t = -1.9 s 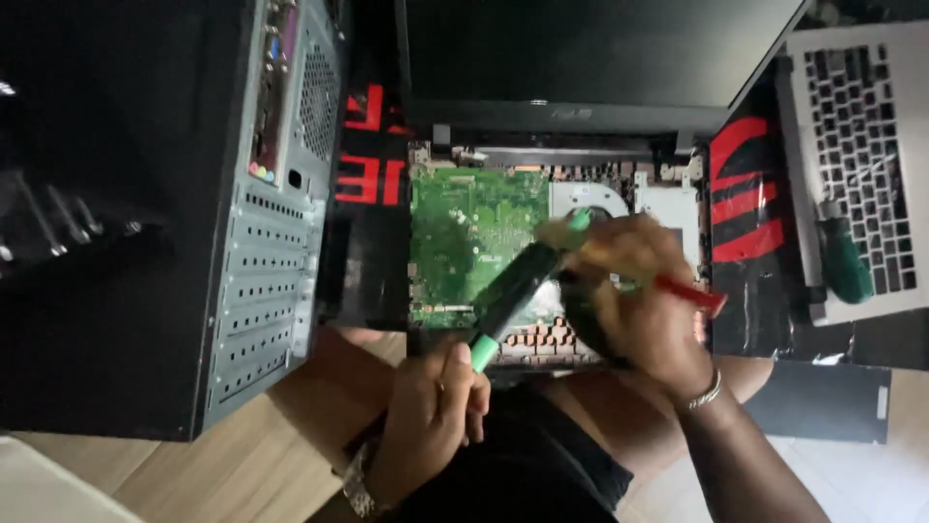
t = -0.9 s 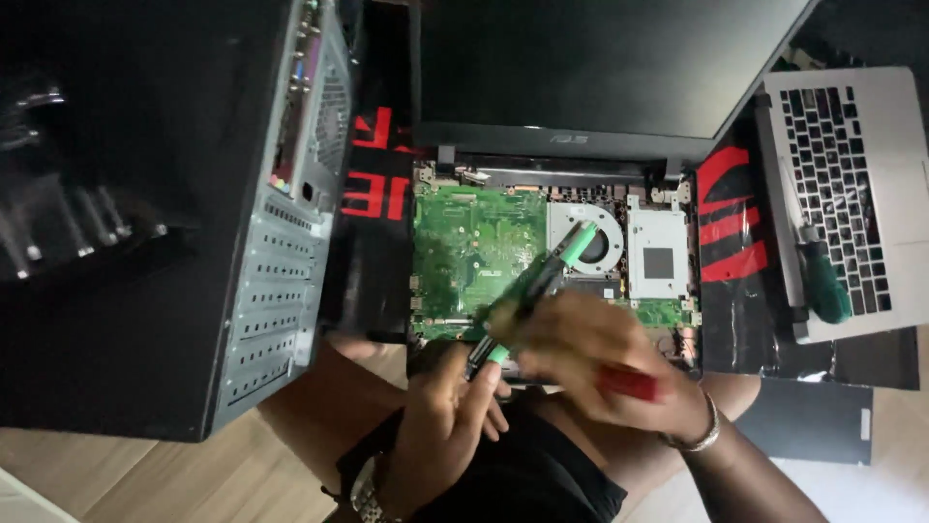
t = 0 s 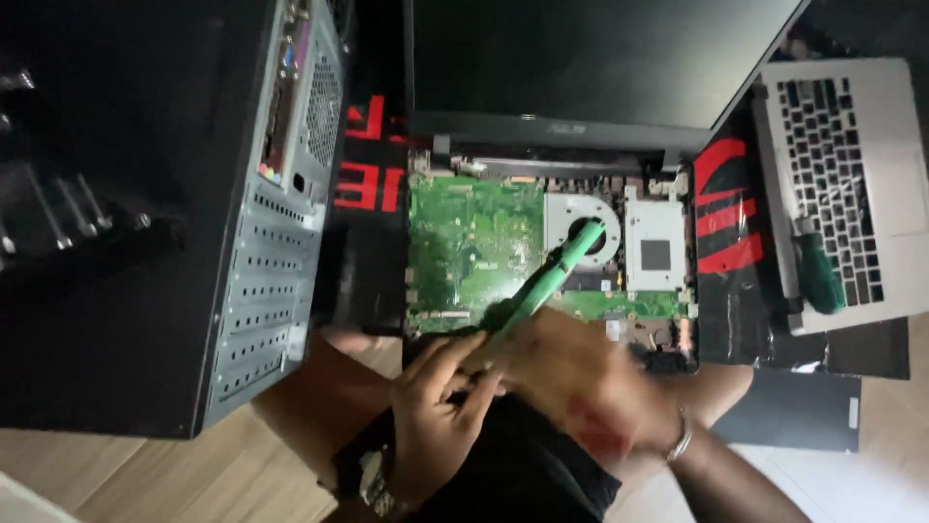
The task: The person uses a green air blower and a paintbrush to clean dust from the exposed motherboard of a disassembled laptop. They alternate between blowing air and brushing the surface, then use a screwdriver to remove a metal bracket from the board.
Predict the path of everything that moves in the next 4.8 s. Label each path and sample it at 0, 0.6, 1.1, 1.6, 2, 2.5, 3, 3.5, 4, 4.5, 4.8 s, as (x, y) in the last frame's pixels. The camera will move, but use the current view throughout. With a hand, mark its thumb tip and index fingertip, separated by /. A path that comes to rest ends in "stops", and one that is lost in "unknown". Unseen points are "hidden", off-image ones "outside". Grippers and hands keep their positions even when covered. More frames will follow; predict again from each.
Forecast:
green and black battery pack: (540, 291) (544, 304) (546, 306) (543, 290) (540, 301) (546, 310) (547, 312) (538, 321) (518, 374) (525, 354) (524, 395)
wooden paintbrush with red tip: (559, 385) (617, 297) (601, 403) (623, 295) (639, 270) (593, 314) (713, 313) (598, 428) (628, 476) outside (625, 417)
left hand: (500, 372)/(486, 337) (505, 382)/(490, 378) (507, 389)/(490, 385) (499, 397)/(502, 384) (502, 399)/(505, 390) (509, 410)/(513, 396) (509, 381)/(493, 362) (534, 333)/(519, 253) (523, 309)/(555, 313) (522, 311)/(550, 309) (520, 337)/(540, 330)
right hand: (512, 389)/(492, 363) (581, 315)/(586, 313) (547, 377)/(577, 356) (576, 312)/(568, 299) (597, 306)/(577, 277) (581, 325)/(579, 319) (614, 328)/(616, 312) (542, 456)/(534, 431) (581, 462)/(571, 388) (532, 485)/(521, 469) (564, 405)/(576, 375)

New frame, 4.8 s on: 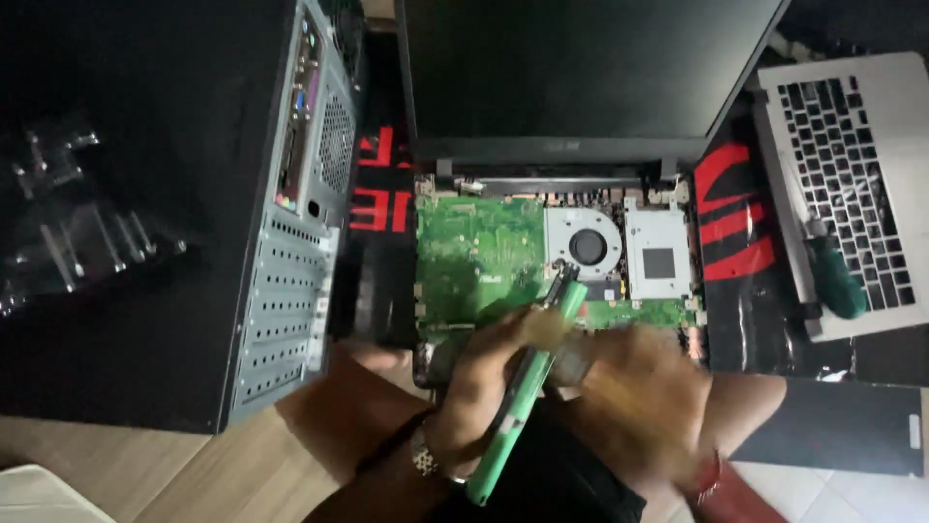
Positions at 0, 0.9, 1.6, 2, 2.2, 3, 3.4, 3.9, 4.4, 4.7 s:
green and black battery pack: (525, 385) (526, 377) (517, 355) (520, 348) (531, 342) (547, 332) (543, 333) (546, 327) (555, 326) (549, 340)
wooden paintbrush with red tip: (624, 404) (656, 380) (682, 383) (680, 380) (629, 398) (683, 363) (627, 438) (644, 427) (676, 426) (700, 395)
left hand: (519, 332)/(538, 324) (528, 332)/(566, 314) (538, 355)/(553, 283) (535, 358)/(553, 270) (535, 371)/(560, 263) (526, 396)/(547, 284) (497, 393)/(552, 269) (526, 314)/(569, 302) (542, 314)/(583, 298) (539, 323)/(561, 300)
right hand: (566, 395)/(575, 365) (581, 345)/(592, 329) (588, 344)/(590, 334) (592, 328)/(591, 321) (596, 364)/(606, 365) (604, 358)/(605, 341) (590, 405)/(583, 406) (574, 442)/(549, 408) (584, 424)/(573, 406) (598, 367)/(600, 356)

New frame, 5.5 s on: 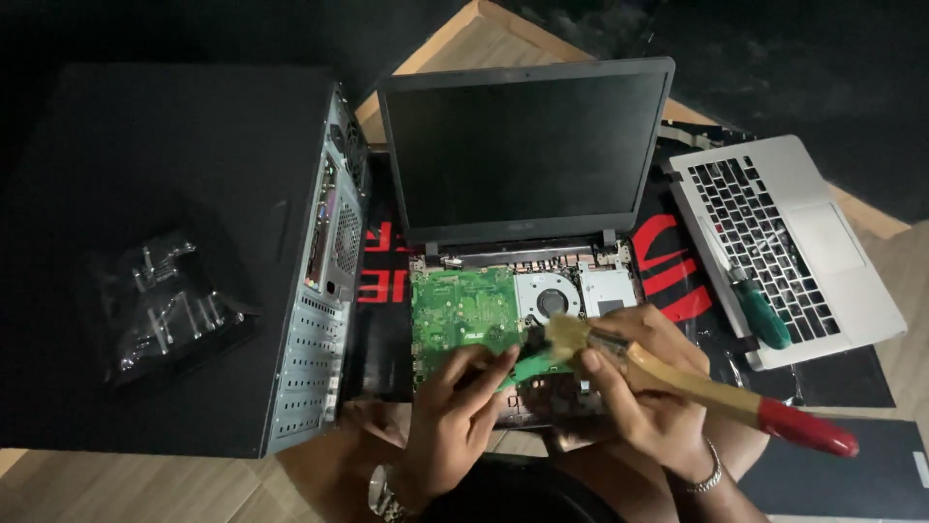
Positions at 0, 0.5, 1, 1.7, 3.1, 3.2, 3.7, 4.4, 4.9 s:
green and black battery pack: (523, 366) (510, 356) (517, 360) (518, 409) (508, 343) (510, 344) (513, 364) (509, 369) (491, 374)
wooden paintbrush with red tip: (690, 385) (667, 391) (678, 400) (674, 388) (594, 404) (552, 492) (609, 433) (603, 399) (561, 460)
left hand: (512, 386)/(520, 347) (507, 373)/(497, 350) (508, 381)/(520, 367) (517, 379)/(529, 430) (498, 320)/(546, 328) (501, 317)/(544, 317) (505, 339)/(548, 322) (496, 345)/(531, 321) (494, 356)/(513, 341)
right hand: (585, 358)/(592, 326) (573, 353)/(581, 343) (586, 360)/(607, 325) (589, 362)/(592, 347) (542, 396)/(544, 376) (524, 446)/(520, 419) (532, 391)/(529, 379) (544, 399)/(551, 400) (510, 434)/(509, 415)

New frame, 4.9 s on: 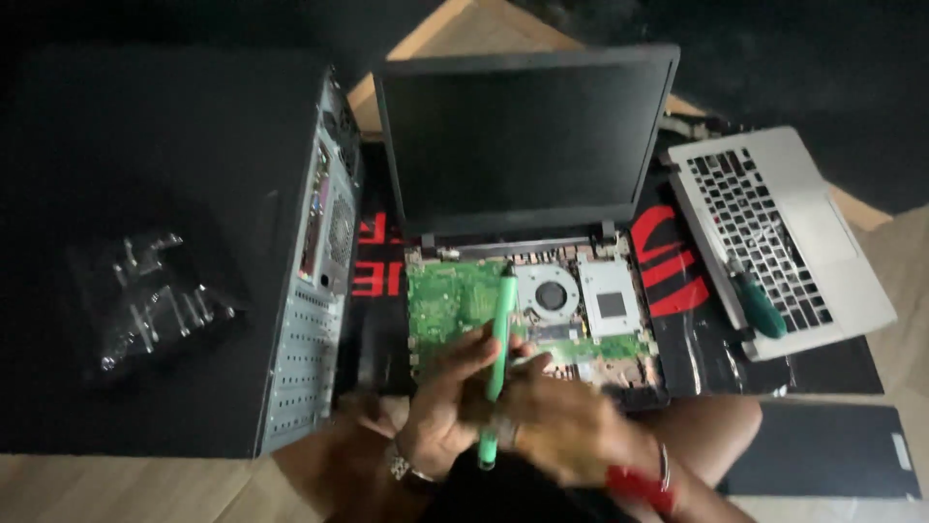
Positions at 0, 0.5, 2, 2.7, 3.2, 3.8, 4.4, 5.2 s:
green and black battery pack: (496, 368) (502, 370) (527, 341) (534, 364) (534, 356) (528, 355) (528, 338) (527, 335)
wooden paintbrush with red tip: (566, 453) (570, 436) (599, 444) (662, 379) (575, 466) (563, 478) (631, 407) (605, 430)
left hand: (499, 349)/(517, 335) (499, 341)/(495, 344) (505, 437)/(522, 327) (493, 455)/(535, 346) (490, 453)/(521, 351) (484, 391)/(522, 336) (505, 368)/(539, 311) (500, 355)/(553, 325)
right hand: (514, 428)/(513, 409) (522, 419)/(517, 412) (538, 409)/(533, 396) (597, 355)/(600, 372) (549, 428)/(545, 404) (518, 430)/(518, 410) (563, 400)/(562, 385) (537, 417)/(538, 413)

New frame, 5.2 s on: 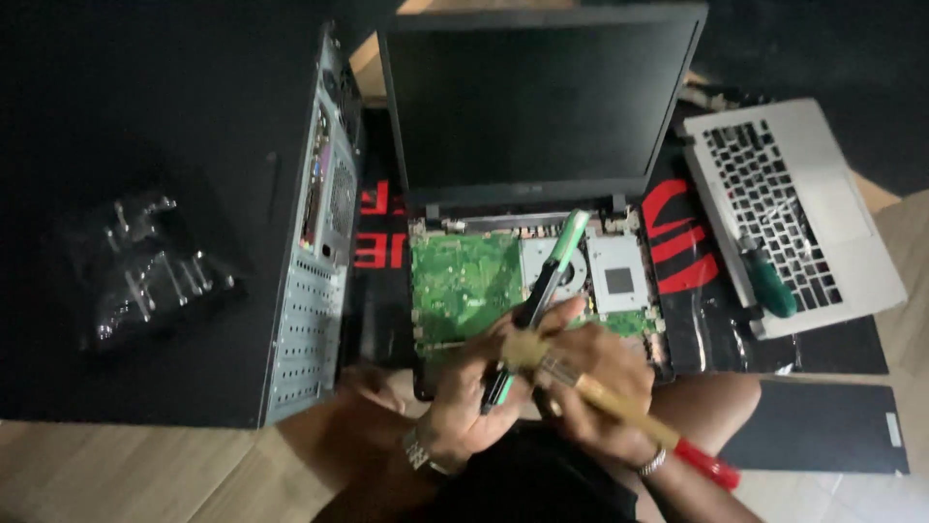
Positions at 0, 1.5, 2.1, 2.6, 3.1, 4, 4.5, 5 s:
green and black battery pack: (534, 311) (516, 296) (538, 345) (531, 358) (544, 338) (539, 334) (542, 338) (492, 312)
wooden paintbrush with red tip: (613, 407) (608, 423) (667, 351) (621, 403) (610, 421) (622, 392) (687, 297) (568, 308)
left hand: (507, 331)/(561, 301) (508, 325)/(529, 282) (511, 365)/(537, 332) (523, 404)/(519, 332) (527, 402)/(529, 331) (524, 378)/(517, 323) (527, 375)/(519, 332) (468, 350)/(466, 318)
right hand: (543, 394)/(544, 390) (547, 408)/(540, 388) (590, 343)/(595, 342) (573, 368)/(571, 356) (579, 382)/(573, 364) (579, 347)/(583, 333) (621, 289)/(634, 283) (560, 347)/(584, 299)

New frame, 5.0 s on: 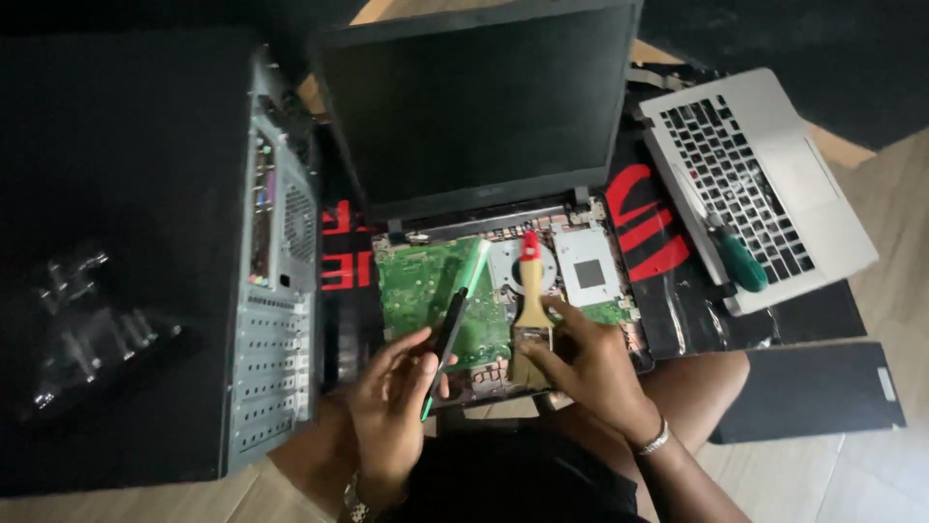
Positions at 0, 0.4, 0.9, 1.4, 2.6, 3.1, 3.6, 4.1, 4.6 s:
green and black battery pack: (453, 323) (537, 372) (627, 396) (606, 402) (708, 354) (688, 240) (733, 191) (729, 203) (729, 204)
left hand: (431, 365)/(426, 331) (490, 424)/(491, 389) (568, 426)/(585, 412) (545, 429)/(563, 410) (564, 404)/(561, 340) (507, 377)/(507, 343) (498, 378)/(498, 346) (494, 376)/(491, 345) (497, 370)/(491, 336)
right hand: (527, 348)/(548, 296) (588, 348)/(555, 308) (669, 362)/(656, 363) (661, 262)/(665, 269) (707, 402)/(707, 390) (687, 282)/(707, 270) (741, 224)/(754, 218) (742, 245)/(761, 226) (529, 377)/(545, 322)

